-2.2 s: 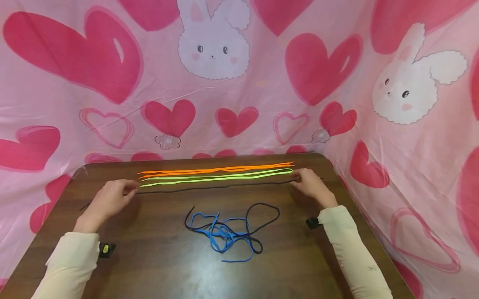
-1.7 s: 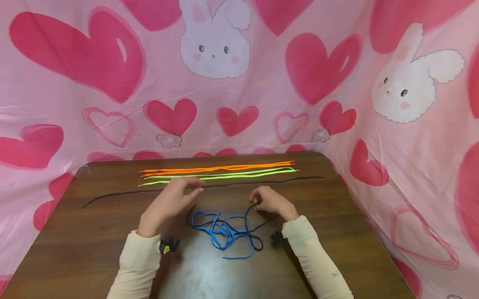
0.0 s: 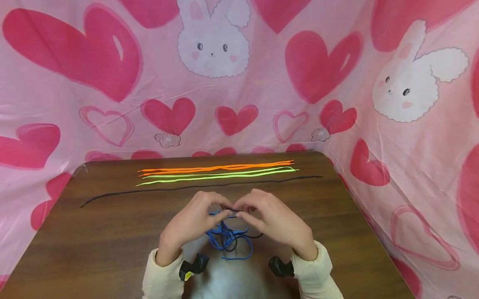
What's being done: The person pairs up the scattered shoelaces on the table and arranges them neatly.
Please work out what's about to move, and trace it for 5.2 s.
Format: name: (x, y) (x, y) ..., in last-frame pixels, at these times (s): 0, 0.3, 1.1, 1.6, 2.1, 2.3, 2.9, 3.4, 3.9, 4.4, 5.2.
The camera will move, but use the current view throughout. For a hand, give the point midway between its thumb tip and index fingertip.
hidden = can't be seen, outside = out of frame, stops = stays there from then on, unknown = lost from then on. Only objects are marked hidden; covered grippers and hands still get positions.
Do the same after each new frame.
black shoelace: (233, 208) (235, 205) (233, 195) (234, 189) (235, 186) (236, 185) (236, 172) (234, 168) (234, 168) (230, 167) (227, 165)
left hand: (234, 214) (231, 209) (216, 199) (209, 194) (208, 193) (205, 193) (187, 179) (174, 171) (161, 166) (146, 164) (127, 165)
right hand: (235, 216) (240, 214) (253, 200) (262, 194) (274, 184) (279, 178) (297, 167) (302, 166) (305, 165) (308, 165) (320, 162)

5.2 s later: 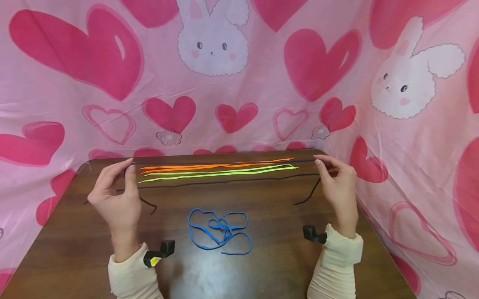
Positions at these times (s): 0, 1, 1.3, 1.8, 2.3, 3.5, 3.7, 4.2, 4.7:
black shoelace: (226, 162) (227, 169) (228, 176) (223, 179) (216, 183) (213, 190) stops
left hand: (129, 161) (121, 174) (118, 185) (102, 189) (83, 191) (59, 200) (61, 202) (63, 201) (67, 206)
right hand: (318, 158) (331, 161) (332, 164) (331, 169) (330, 178) (340, 183) stops

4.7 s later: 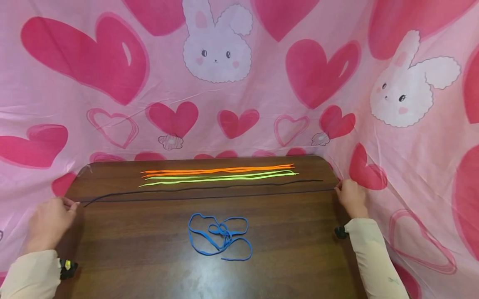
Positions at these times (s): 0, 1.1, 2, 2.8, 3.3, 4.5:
left hand: (68, 208) (75, 207) (81, 202) (94, 193) (177, 204) (215, 213)
right hand: (339, 190) (331, 186) (331, 184) (322, 174) (265, 193) (227, 232)

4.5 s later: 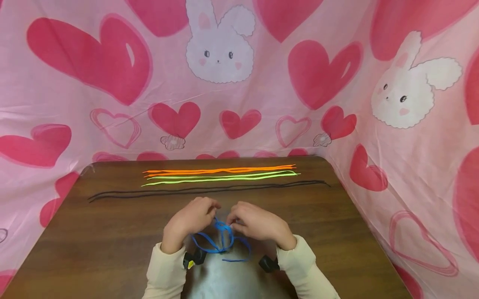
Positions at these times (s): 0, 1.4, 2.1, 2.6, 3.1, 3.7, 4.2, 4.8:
blue shoelace: (225, 227) (231, 213) (234, 208) (237, 192) (234, 185) (236, 180) (237, 187) (227, 189)
left hand: (217, 213) (233, 207) (226, 221) (215, 209) (201, 196) (187, 190) (170, 197) (145, 196)
right hand: (229, 232) (235, 217) (249, 203) (287, 176) (295, 171) (307, 172) (313, 177) (310, 183)

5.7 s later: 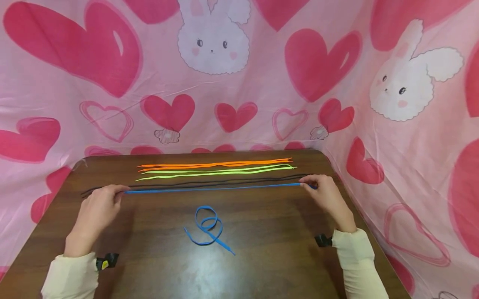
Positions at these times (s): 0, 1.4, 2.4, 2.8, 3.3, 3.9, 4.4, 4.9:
left hand: (122, 195) (125, 200) (126, 199) (128, 199) (129, 200) (130, 200) (164, 204) (202, 217)
right hand: (302, 185) (299, 183) (300, 184) (301, 185) (302, 185) (302, 186) (279, 182) (236, 205)

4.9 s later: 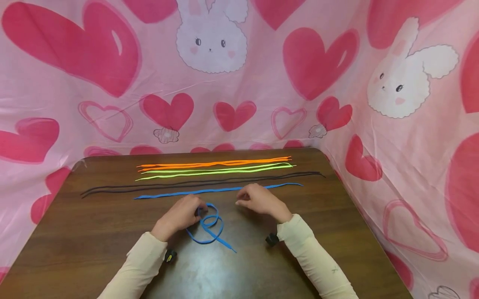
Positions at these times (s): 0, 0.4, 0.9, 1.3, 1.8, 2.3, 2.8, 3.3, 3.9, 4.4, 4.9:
blue shoelace: (207, 223) (210, 218) (212, 217) (212, 215) (218, 199) (218, 195) (219, 192) (219, 189) (221, 186) (221, 183) (221, 182)
left hand: (202, 216) (203, 215) (207, 215) (214, 205) (212, 200) (206, 195) (203, 193) (195, 192) (185, 191) (175, 187) (163, 187)
right hand: (236, 203) (220, 221) (217, 228) (219, 221) (233, 209) (247, 207) (256, 196) (266, 195) (277, 189) (282, 184) (290, 182)

